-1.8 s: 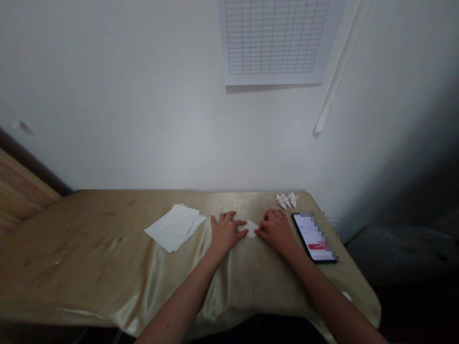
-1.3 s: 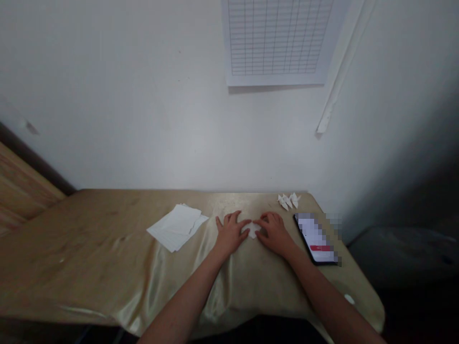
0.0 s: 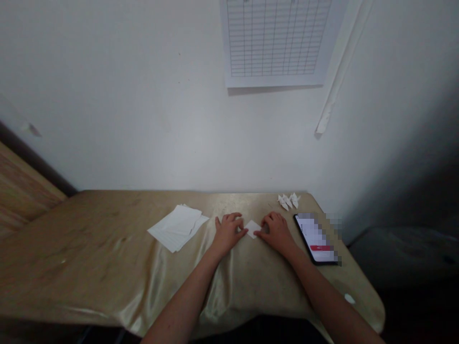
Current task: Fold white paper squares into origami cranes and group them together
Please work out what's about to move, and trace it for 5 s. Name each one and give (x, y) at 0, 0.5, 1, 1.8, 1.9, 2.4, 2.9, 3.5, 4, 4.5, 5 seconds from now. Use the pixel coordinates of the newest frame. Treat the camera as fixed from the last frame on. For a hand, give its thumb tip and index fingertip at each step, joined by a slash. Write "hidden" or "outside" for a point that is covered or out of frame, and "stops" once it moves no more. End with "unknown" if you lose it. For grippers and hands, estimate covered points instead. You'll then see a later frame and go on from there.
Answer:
left hand: (246, 231)/(243, 231) (247, 232)/(250, 223) (246, 229)/(247, 213) (246, 228)/(248, 224) (247, 229)/(249, 225) (248, 231)/(252, 223) (248, 231)/(250, 225) (248, 234)/(247, 232) (248, 235)/(245, 235) (249, 233)/(252, 224) (250, 233)/(252, 226)
right hand: (256, 232)/(262, 226) (257, 232)/(255, 224) (264, 220)/(264, 219) (261, 227)/(253, 221) (261, 227)/(253, 222) (258, 229)/(254, 225) (260, 230)/(251, 222) (259, 229)/(255, 224) (258, 228)/(263, 231) (259, 230)/(255, 223) (259, 229)/(254, 223)

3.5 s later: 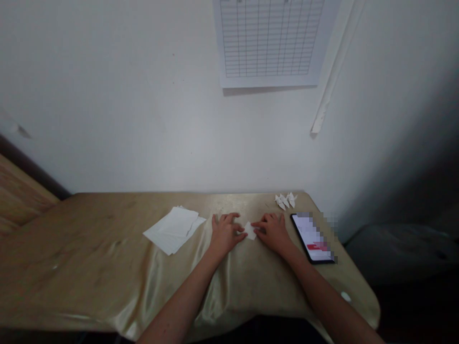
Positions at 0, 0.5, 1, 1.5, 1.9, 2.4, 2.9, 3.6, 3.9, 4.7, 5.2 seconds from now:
left hand: (245, 235)/(244, 233) (245, 236)/(242, 236) (246, 234)/(249, 224) (247, 234)/(249, 226) (246, 236)/(244, 235) (248, 239)/(242, 234) (252, 244)/(247, 227) (246, 237)/(246, 234) (245, 237)/(246, 234) (247, 240)/(244, 229) (247, 241)/(244, 230)
right hand: (256, 230)/(252, 225) (256, 229)/(260, 232) (256, 230)/(252, 223) (256, 229)/(251, 224) (255, 229)/(260, 230) (257, 229)/(260, 228) (257, 230)/(259, 230) (260, 229)/(258, 227) stops

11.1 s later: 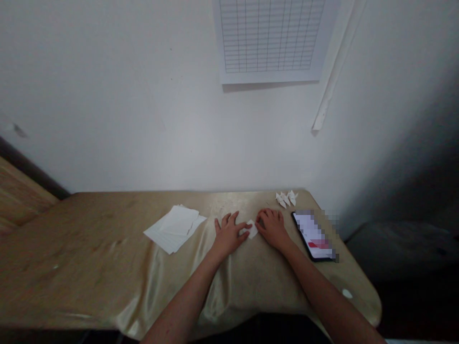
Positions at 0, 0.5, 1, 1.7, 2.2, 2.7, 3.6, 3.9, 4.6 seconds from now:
right hand: (258, 222)/(257, 221) (253, 230)/(256, 222) (251, 235)/(255, 223) (254, 230)/(255, 223) (258, 221)/(258, 220) (257, 222)/(259, 221) (252, 236)/(256, 221) stops

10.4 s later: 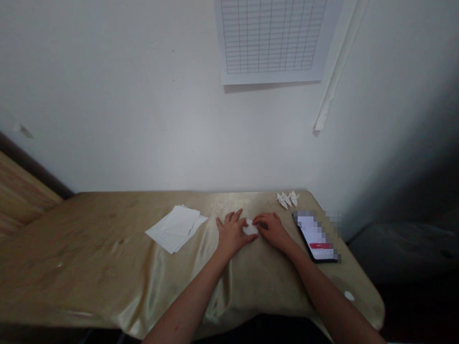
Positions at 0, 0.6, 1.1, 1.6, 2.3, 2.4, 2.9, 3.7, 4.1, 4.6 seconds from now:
left hand: (256, 237)/(248, 229) (248, 229)/(248, 223) (245, 223)/(248, 222) (246, 226)/(247, 223) (255, 236)/(247, 222) (254, 236)/(247, 222) (250, 230)/(247, 222) (248, 227)/(249, 219) stops

